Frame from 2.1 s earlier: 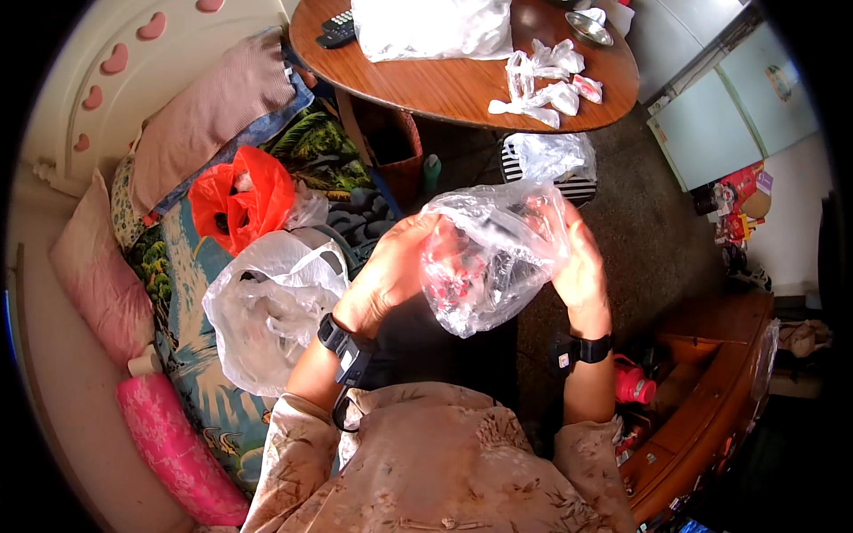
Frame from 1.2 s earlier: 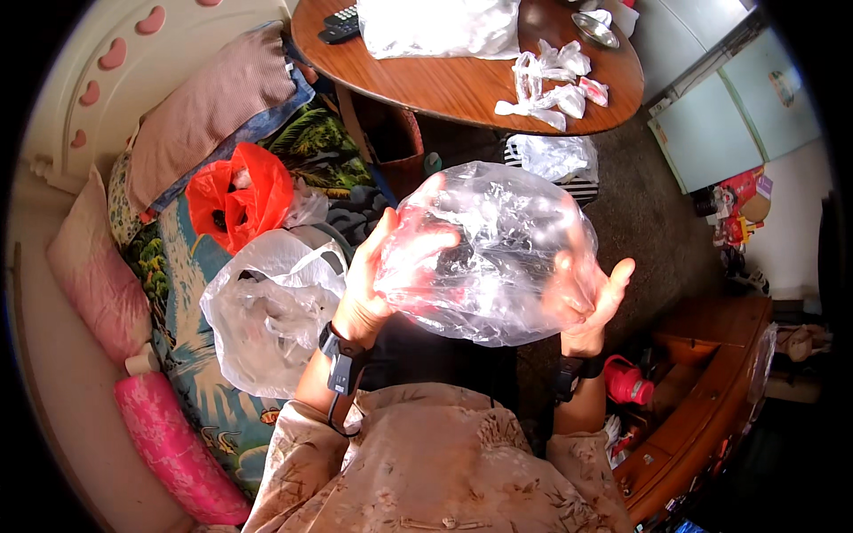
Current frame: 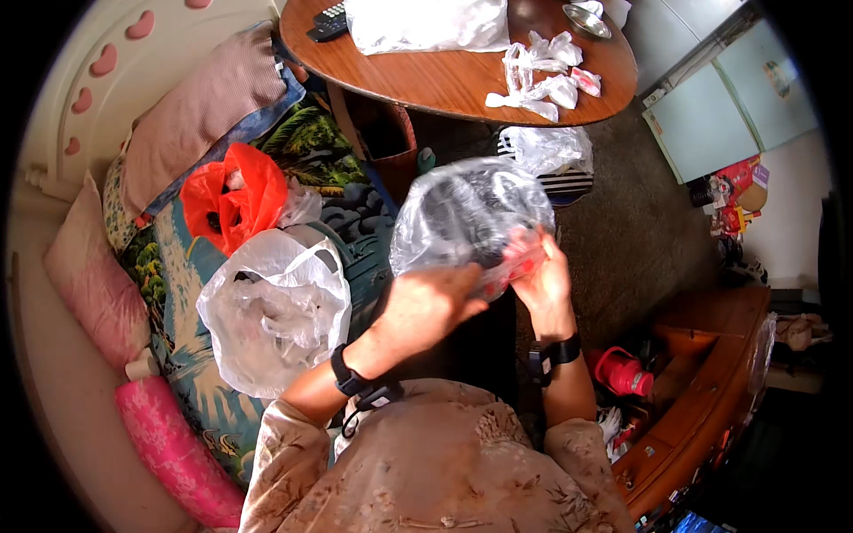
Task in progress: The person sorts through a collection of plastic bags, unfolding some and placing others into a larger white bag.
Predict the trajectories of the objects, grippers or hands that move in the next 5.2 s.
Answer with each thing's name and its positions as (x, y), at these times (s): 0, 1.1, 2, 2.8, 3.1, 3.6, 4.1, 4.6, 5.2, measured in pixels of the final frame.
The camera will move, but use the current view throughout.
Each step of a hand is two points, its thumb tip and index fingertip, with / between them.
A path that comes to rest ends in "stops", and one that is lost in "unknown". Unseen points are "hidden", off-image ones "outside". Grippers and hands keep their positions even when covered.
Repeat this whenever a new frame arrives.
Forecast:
clear plastic bag with red print: (473, 224) (483, 293) (420, 262) (424, 259) (467, 260) (491, 258) (488, 256) (485, 250) (449, 266)
left hand: (471, 301)/(471, 274) (356, 234)/(382, 254) (342, 207)/(363, 206) (329, 190)/(341, 182) (337, 168)/(357, 150) (469, 291)/(462, 281) (410, 254)/(416, 252) (416, 248)/(422, 251) (358, 295)/(354, 270)
right hand: (542, 224)/(527, 222) (587, 292)/(571, 281) (512, 273)/(523, 232) (504, 295)/(522, 294) (562, 245)/(556, 249) (543, 267)/(558, 262) (539, 301)/(536, 309) (530, 304)/(519, 311) (535, 310)/(532, 306)

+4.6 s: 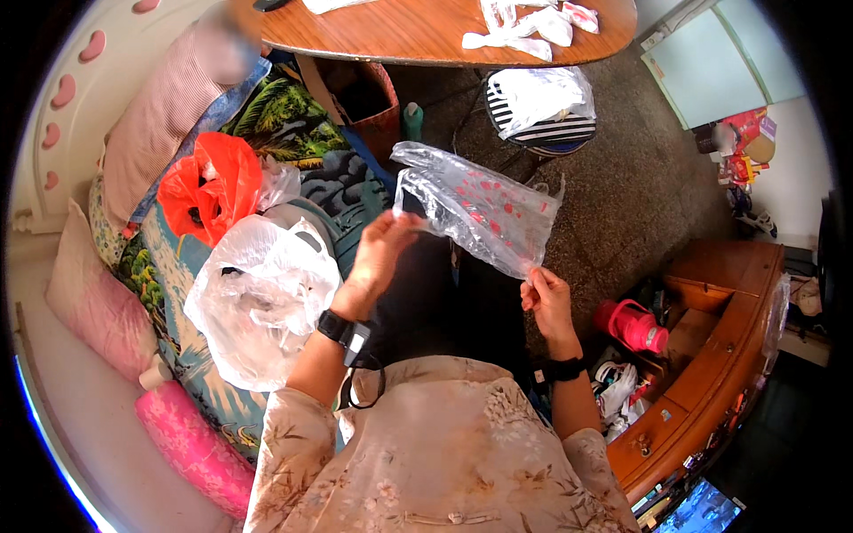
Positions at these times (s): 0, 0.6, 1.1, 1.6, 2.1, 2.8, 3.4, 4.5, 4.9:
clear plastic bag with red print: (482, 209) (445, 229) (451, 236) (445, 241) (447, 239) (440, 240) (447, 228) (441, 250) (441, 260)
left hand: (405, 215)/(413, 217) (350, 272)/(343, 245) (399, 217)/(390, 223) (390, 224)/(376, 233) (391, 225)/(379, 238) (381, 221)/(374, 206) (374, 198)/(370, 192) (374, 232)/(371, 237) (375, 254)/(377, 251)
right hand: (536, 265)/(525, 272) (543, 270)/(539, 265) (512, 247)/(513, 251) (519, 216)/(516, 222) (546, 181)/(523, 187) (506, 237)/(511, 225) (534, 215)/(533, 208) (522, 244)/(519, 242) (521, 247)/(517, 255)

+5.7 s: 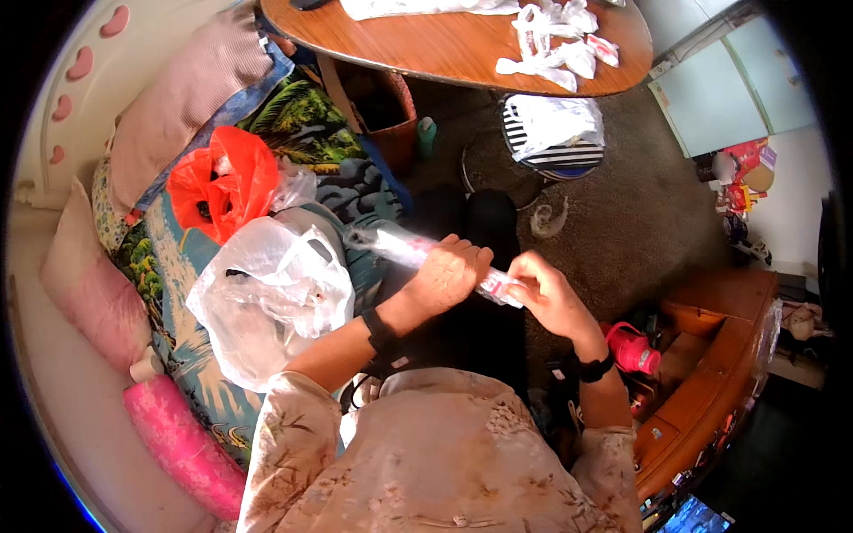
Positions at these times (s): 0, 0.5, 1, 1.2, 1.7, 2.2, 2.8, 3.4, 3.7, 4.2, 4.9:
clear plastic bag with red print: (433, 260) (492, 278) (457, 304) (475, 285) (526, 274) (512, 262) (516, 279) (512, 273) (531, 288) stops
left hand: (480, 266)/(478, 261) (471, 272)/(483, 259) (494, 243)/(513, 272) (502, 236)/(534, 251) (509, 279)/(519, 276) (494, 278)/(494, 275) (510, 253)/(517, 263) (511, 235)/(504, 239) (523, 245)/(520, 240) (520, 268)/(533, 257) (524, 293)/(529, 294)
right hand: (504, 290)/(505, 272) (514, 278)/(494, 297) (500, 269)/(479, 276) (503, 281)/(489, 303) (549, 266)/(511, 272) (525, 250)/(505, 252) (527, 253)/(493, 288) (522, 243)/(525, 241) (542, 258)/(541, 256) (547, 253)/(548, 251) (531, 247)/(539, 249)

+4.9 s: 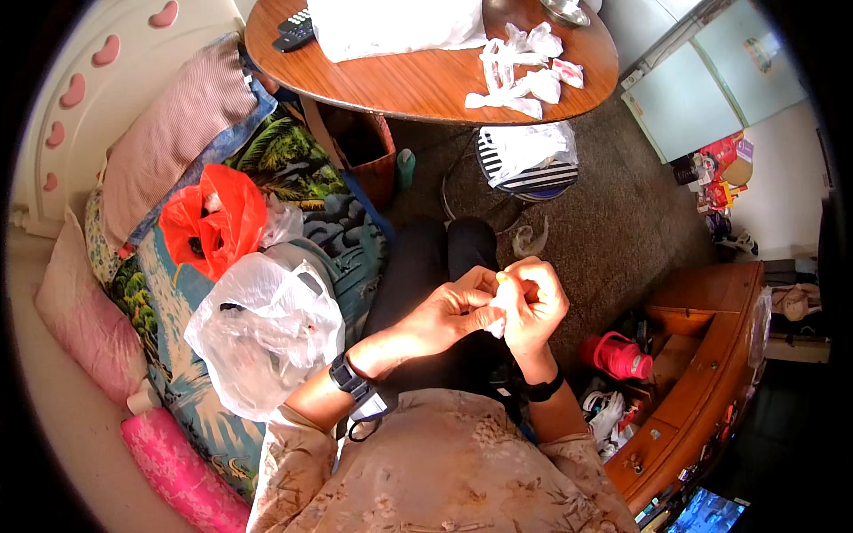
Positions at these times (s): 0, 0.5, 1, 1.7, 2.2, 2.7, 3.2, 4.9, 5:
clear plastic bag with red print: (501, 309) (481, 292) (495, 250) (590, 71) (583, 65) stops
clear plastic bag with white label: hidden hidden hidden hidden hidden hidden (284, 334) (330, 260) (331, 260)
left hand: (500, 312)/(506, 312) (483, 304)/(491, 293) (489, 248)/(481, 253) (361, 294)/(369, 286) (263, 346)/(263, 342) (290, 334)/(268, 320) (237, 339)/(252, 318) (265, 301)/(283, 292) (279, 297)/(290, 292)
right hand: (503, 269)/(511, 270) (514, 269)/(519, 237) (498, 255)/(500, 254) (602, 67)/(597, 70) (398, 295)/(390, 292) (297, 305)/(294, 287) (321, 319)/(312, 327) (414, 233)/(405, 208) (415, 233)/(408, 207)

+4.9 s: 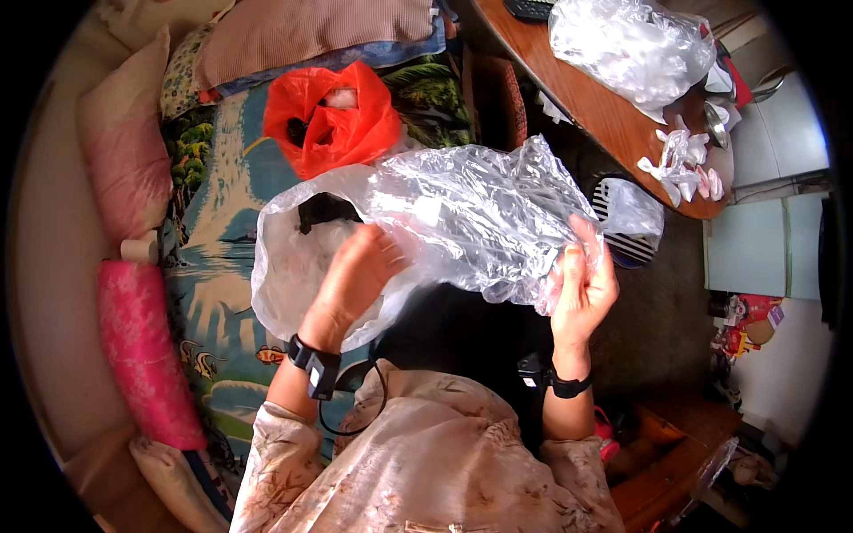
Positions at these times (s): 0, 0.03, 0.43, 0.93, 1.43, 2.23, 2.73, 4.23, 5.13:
clear plastic bag with white label: (480, 220) (480, 220) (477, 223) (466, 229) (479, 223) (517, 256) (534, 288) (369, 55) (360, 78)
small white plastic bag: (404, 156) (404, 156) (404, 156) (404, 156) (404, 156) (404, 156) (404, 156) (404, 156) (428, 158)
left hand: (374, 220)/(394, 222) (391, 224)/(402, 225) (341, 190)/(354, 195) (325, 186)/(342, 189) (357, 198)/(368, 210) (404, 221)/(435, 209) (465, 296)/(481, 284) (330, 232)/(320, 221) (337, 234)/(323, 221)
right hand: (575, 241)/(575, 217) (577, 242)/(578, 217) (612, 259)/(597, 232) (611, 272)/(580, 240) (620, 212)/(607, 209) (604, 244)/(585, 243) (613, 277)/(598, 276) (440, 82)/(434, 80) (482, 164)/(475, 160)

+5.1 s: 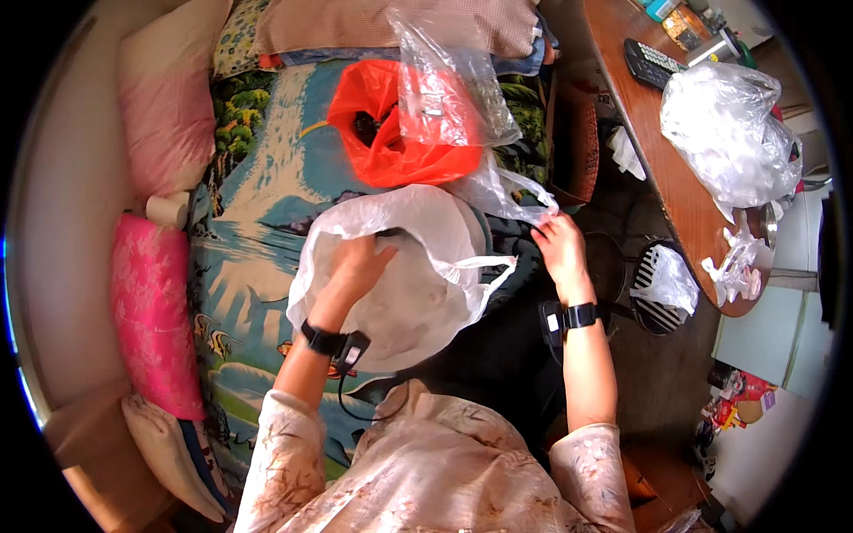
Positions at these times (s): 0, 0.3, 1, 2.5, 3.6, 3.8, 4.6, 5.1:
black plastic bag: (389, 235) (404, 241) (386, 230) (403, 245) (497, 322) (533, 355) (529, 328) (547, 331)
left hand: (390, 249)/(376, 230) (386, 239)/(379, 224) (339, 219)/(351, 213) (396, 267)/(393, 257) (349, 268)/(353, 272) (375, 247)/(385, 266) (469, 236)/(491, 226) (515, 336)/(509, 314)
right hand: (553, 212)/(547, 205) (456, 312)/(447, 288) (432, 254)/(430, 247) (419, 215)/(430, 215) (610, 306)/(612, 327) (628, 364)/(624, 376) (570, 317)/(571, 310) (595, 328)/(598, 322)

